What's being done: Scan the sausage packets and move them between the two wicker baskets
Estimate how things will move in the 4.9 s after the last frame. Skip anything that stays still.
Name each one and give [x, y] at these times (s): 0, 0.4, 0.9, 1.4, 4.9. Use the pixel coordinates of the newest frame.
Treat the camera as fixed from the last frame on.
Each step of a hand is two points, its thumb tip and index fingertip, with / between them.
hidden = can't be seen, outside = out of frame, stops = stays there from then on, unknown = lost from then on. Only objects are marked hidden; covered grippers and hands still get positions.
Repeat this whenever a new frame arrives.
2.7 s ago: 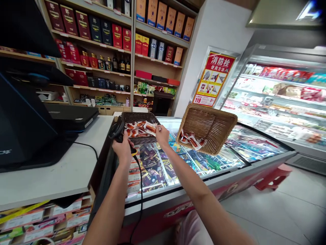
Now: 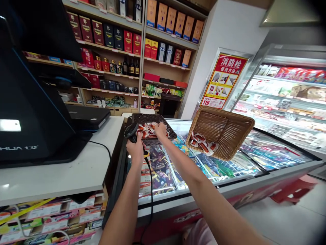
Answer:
black barcode scanner: [132, 132] [162, 137] [168, 139] [169, 140] [150, 134]
left hand: [140, 132]/[139, 138] [168, 142]/[162, 148] [175, 145]/[167, 150] [175, 147]/[167, 152] [158, 135]/[154, 144]
right hand: [158, 125]/[156, 127] [190, 139]/[187, 140] [194, 139]/[189, 139] [194, 140]/[190, 140] [165, 128]/[169, 126]

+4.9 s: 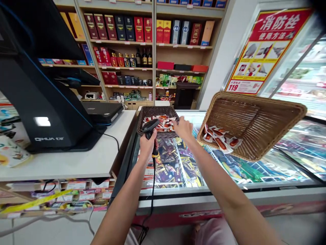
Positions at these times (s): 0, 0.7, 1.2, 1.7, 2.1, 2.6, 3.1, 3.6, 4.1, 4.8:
black barcode scanner: [150, 128] [154, 130] [158, 130] [164, 134] [170, 137] [168, 134] [168, 135] [170, 135] [163, 132] [137, 127]
red and white sausage packet: hidden hidden [181, 130] [182, 135] [193, 129] [195, 129] [194, 130] [201, 129] hidden hidden
left hand: [159, 129]/[155, 138] [163, 132]/[158, 139] [166, 133]/[161, 139] unknown
right hand: [171, 121]/[176, 119] [178, 126]/[175, 127] [187, 136]/[186, 136] [189, 136]/[187, 140] [196, 135]/[194, 139] [195, 137]/[193, 141] [195, 138]/[193, 141] [203, 135]/[201, 140] [237, 140]/[232, 139] [165, 125]/[164, 125]

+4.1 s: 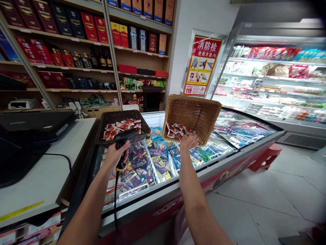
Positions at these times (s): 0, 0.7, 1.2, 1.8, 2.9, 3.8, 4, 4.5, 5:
black barcode scanner: [123, 139] [90, 139] [107, 138] hidden [131, 141] [89, 137] [91, 136] [128, 140] [136, 142]
red and white sausage packet: hidden hidden [144, 133] [146, 139] [181, 133] hidden hidden hidden hidden
red and white sausage packet: hidden hidden hidden hidden hidden hidden [127, 127] [166, 133] [158, 134]
left hand: [133, 142]/[126, 148] [102, 135]/[101, 144] [118, 137]/[115, 146] unknown
right hand: [190, 134]/[187, 134] [130, 132]/[130, 131] [148, 134]/[146, 135] [153, 137]/[155, 138] [186, 135]/[186, 132] unknown

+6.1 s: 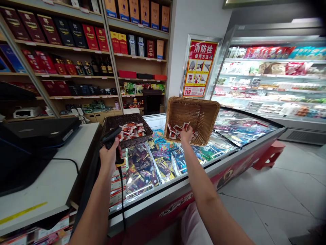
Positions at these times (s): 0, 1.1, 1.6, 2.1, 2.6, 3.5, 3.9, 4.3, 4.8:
black barcode scanner: [111, 137] [121, 139] [139, 144] [140, 144] [140, 144] [80, 147] [97, 141] [139, 143] [138, 142]
red and white sausage packet: hidden [154, 133] [159, 135] [159, 135] [166, 131] hidden hidden hidden hidden
red and white sausage packet: hidden hidden hidden hidden hidden hidden [137, 134] [160, 135] [160, 135]
left hand: [120, 138]/[116, 145] [130, 143]/[126, 149] [147, 150]/[139, 156] [146, 149]/[140, 157] [147, 149]/[140, 157] [89, 143]/[91, 149] [108, 138]/[106, 145] [146, 149]/[139, 155] [146, 148]/[139, 155]
right hand: [184, 126]/[184, 124] [161, 134]/[159, 136] [166, 135]/[165, 136] [166, 135]/[165, 137] [174, 132]/[171, 134] [117, 138]/[120, 140] [145, 130]/[145, 134] [168, 134]/[167, 137] [168, 134]/[166, 138]

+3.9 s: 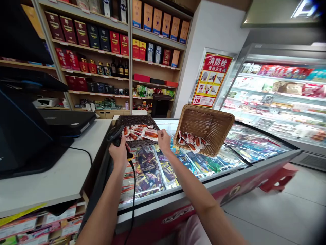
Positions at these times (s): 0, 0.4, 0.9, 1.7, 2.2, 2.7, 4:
black barcode scanner: [116, 135] [153, 143] [152, 142] [151, 141] [102, 136] [108, 137] [140, 137]
red and white sausage packet: [150, 134] [171, 138] [171, 138] [187, 138] hidden hidden hidden
left hand: [126, 134]/[123, 141] [160, 149]/[152, 155] [160, 149]/[151, 155] [157, 148]/[150, 154] [112, 133]/[110, 140] [117, 135]/[116, 140] [148, 139]/[143, 145]
right hand: [158, 131]/[157, 135] [180, 138]/[177, 142] [179, 139]/[177, 142] [196, 141]/[191, 141] [163, 133]/[162, 129] [144, 133]/[142, 130] [169, 143]/[169, 144]

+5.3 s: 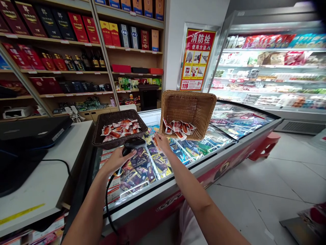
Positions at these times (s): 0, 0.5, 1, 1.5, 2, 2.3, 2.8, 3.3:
black barcode scanner: [132, 145] [135, 146] [77, 141] [82, 144] [109, 140] [124, 139] [129, 139] [132, 141]
red and white sausage packet: hidden hidden hidden hidden [145, 126] [152, 128] stops
left hand: [139, 157]/[129, 157] [141, 158]/[131, 159] [90, 137]/[90, 145] [94, 139]/[94, 147] [119, 139]/[116, 147] [134, 144]/[128, 150] [139, 146]/[131, 152] [140, 149]/[133, 155]
right hand: [153, 133]/[153, 136] [155, 134]/[153, 136] [171, 111]/[175, 108] [125, 127]/[124, 128] [153, 126]/[152, 129] [160, 130]/[157, 129] stops

